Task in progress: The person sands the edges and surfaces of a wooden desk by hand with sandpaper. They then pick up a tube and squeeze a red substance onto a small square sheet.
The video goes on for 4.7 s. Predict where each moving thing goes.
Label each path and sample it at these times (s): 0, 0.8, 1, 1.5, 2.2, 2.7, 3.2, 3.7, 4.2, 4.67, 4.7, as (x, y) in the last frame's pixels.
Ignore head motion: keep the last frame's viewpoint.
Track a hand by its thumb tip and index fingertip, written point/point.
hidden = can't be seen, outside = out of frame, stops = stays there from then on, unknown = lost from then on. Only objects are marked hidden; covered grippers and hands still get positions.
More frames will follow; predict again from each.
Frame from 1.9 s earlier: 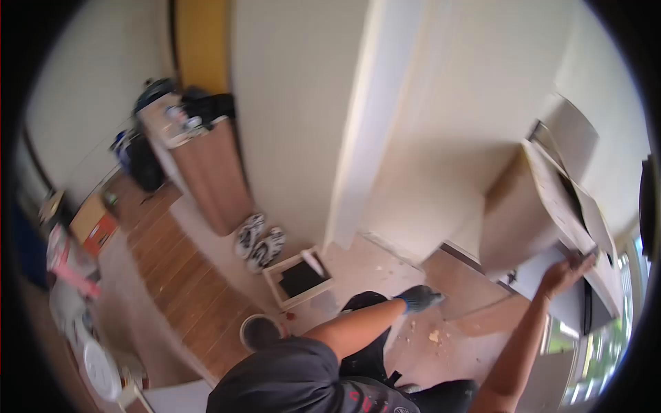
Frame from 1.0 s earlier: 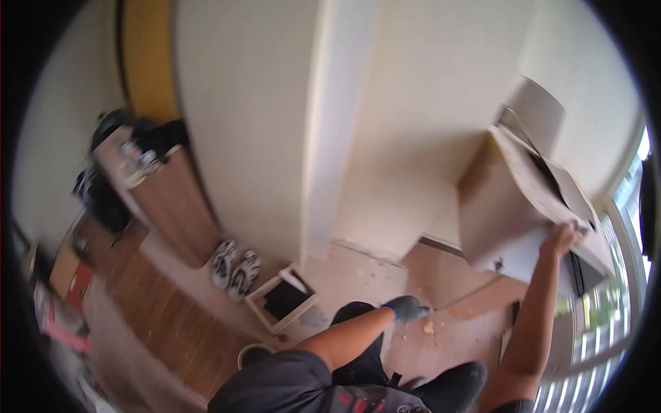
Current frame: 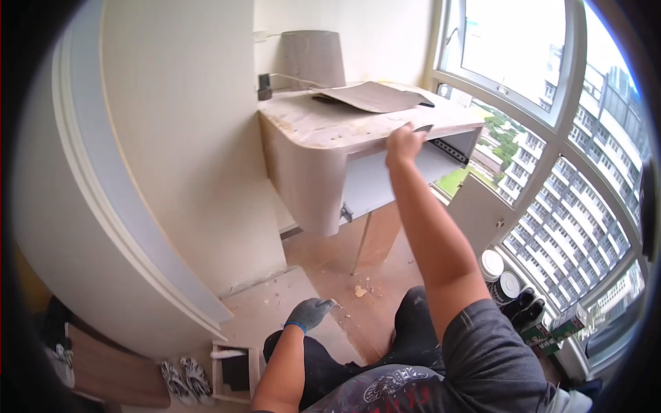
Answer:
small dark folded sandpaper: (422, 130) (435, 120) (447, 118) (450, 120) (451, 119) (454, 122) (444, 128) (456, 117) (439, 122) (412, 132) (413, 136)
right hand: (410, 122)/(423, 134) (425, 117)/(436, 124) (441, 112)/(444, 121) (445, 117)/(450, 127) (445, 113)/(453, 122) (448, 113)/(452, 127) (439, 122)/(443, 130) (448, 111)/(455, 119) (428, 123)/(440, 125) (399, 149)/(419, 131) (400, 151)/(418, 131)

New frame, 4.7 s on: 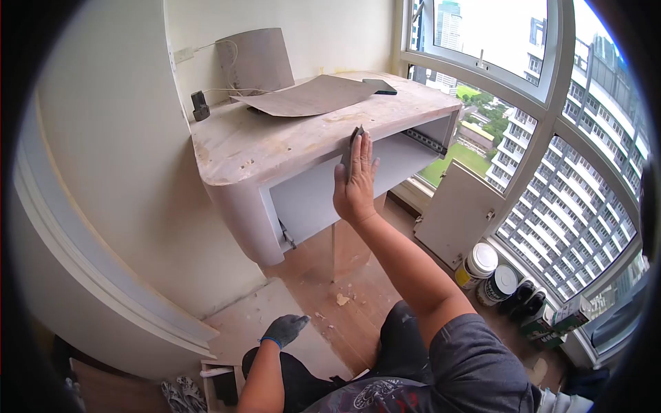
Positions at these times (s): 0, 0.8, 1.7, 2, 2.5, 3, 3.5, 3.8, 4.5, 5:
small dark folded sandpaper: (353, 145) (349, 136) (319, 156) (285, 140) (261, 167) (306, 146) (275, 156) (300, 144) (307, 142) (271, 160)
right hand: (338, 166)/(360, 137) (336, 162)/(343, 132) (340, 147)/(337, 132) (302, 131)/(300, 107) (261, 187)/(280, 139) (293, 167)/(319, 129) (268, 176)/(291, 135) (289, 167)/(314, 125) (296, 160)/(322, 126) (266, 177)/(291, 136)

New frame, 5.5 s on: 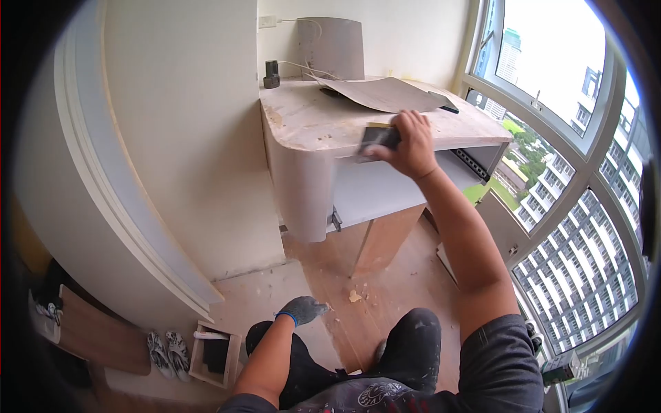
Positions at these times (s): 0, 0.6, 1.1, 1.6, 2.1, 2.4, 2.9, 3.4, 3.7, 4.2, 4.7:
small dark folded sandpaper: (378, 139) (394, 145) (375, 261) (382, 260) (354, 140) (370, 139) (349, 144) (343, 135) (369, 137) (323, 136) (349, 138)
left hand: (326, 309)/(315, 311) (314, 310)/(313, 310) (361, 294)/(346, 260) (377, 268)/(381, 258) (349, 152)/(343, 139) (360, 150)/(356, 141) (349, 162)/(332, 145) (345, 156)/(341, 133) (362, 152)/(346, 130) (331, 159)/(303, 139) (355, 152)/(331, 135)
right hand: (364, 155)/(395, 128) (377, 158)/(406, 134) (380, 263)/(386, 249) (388, 266)/(388, 260) (363, 276)/(368, 273) (361, 279)/(365, 277) (366, 279)/(369, 276) (365, 282)/(369, 280) (362, 280)/(366, 277) (369, 283)/(372, 281) (359, 286)/(363, 284)

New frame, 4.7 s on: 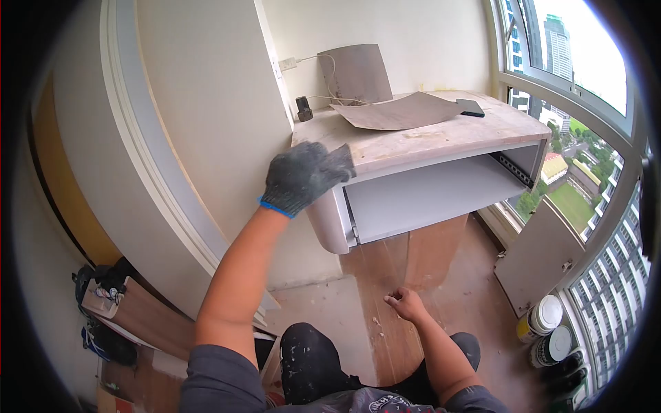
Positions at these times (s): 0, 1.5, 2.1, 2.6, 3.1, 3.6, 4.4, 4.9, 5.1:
small dark folded sandpaper: (340, 162) (380, 156) (370, 160) (393, 152) (407, 147) (424, 147) (373, 160) (343, 201) (379, 257)
left hand: (346, 174)/(324, 161) (384, 170)/(362, 150) (374, 173)/(351, 161) (404, 164)/(382, 149) (416, 161)/(392, 149) (430, 156)/(408, 144) (377, 174)/(352, 163) (351, 210)/(348, 199) (378, 271)/(378, 259)
right hand: (385, 299)/(392, 298) (381, 303)/(388, 301) (389, 303)/(396, 300) (392, 297)/(398, 295) (396, 299)/(403, 298) (391, 299)/(398, 298) (394, 297)/(400, 296) (392, 286)/(388, 291) (383, 265)/(366, 266)

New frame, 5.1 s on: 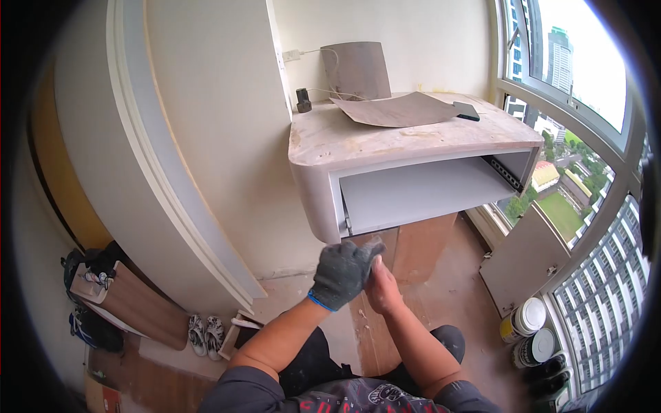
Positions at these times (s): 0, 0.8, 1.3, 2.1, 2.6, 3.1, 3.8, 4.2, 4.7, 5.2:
small dark folded sandpaper: (372, 248) (365, 174) (378, 173) (377, 170) (363, 173) (351, 176) (339, 185) (488, 145) (459, 159) (470, 150)
left hand: (370, 261)/(371, 250) (314, 297)/(314, 290) (311, 298)/(314, 290) (312, 297)/(317, 291) (315, 299)/(321, 293) (318, 299)/(323, 293) (321, 302)/(323, 296) (319, 302)/(319, 296) (324, 306)/(324, 300) (330, 305)/(330, 300)
right hand: (375, 255)/(358, 256) (373, 166)/(370, 163) (382, 167)/(380, 162) (380, 164)/(380, 158) (367, 164)/(370, 157) (357, 166)/(365, 161) (352, 190)/(347, 183) (482, 156)/(486, 144) (450, 177)/(458, 152) (466, 169)/(476, 145)

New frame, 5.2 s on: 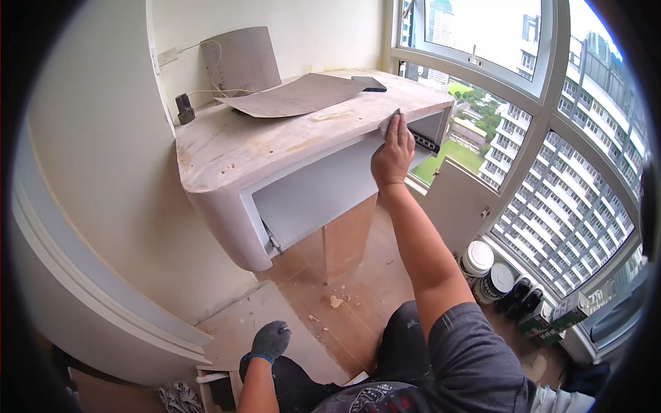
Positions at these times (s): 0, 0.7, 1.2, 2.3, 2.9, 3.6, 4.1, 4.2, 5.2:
small dark folded sandpaper: (390, 123) (407, 113) (396, 122) (399, 120) (411, 119) (362, 260) (376, 154) (355, 134) (405, 107)
left hand: (287, 331)/(283, 325) (289, 331)/(286, 324) (289, 329)/(286, 323) (289, 329)/(287, 323) (289, 329)/(287, 323) (350, 283)/(356, 259) (370, 162)/(369, 125) (357, 151)/(349, 112) (413, 119)/(391, 98)
right hand: (389, 144)/(398, 116) (405, 130)/(415, 108) (388, 139)/(404, 118) (391, 137)/(408, 115) (406, 133)/(421, 113) (358, 264)/(359, 259) (392, 241)/(388, 241) (395, 239)/(392, 240) (378, 245)/(377, 247)

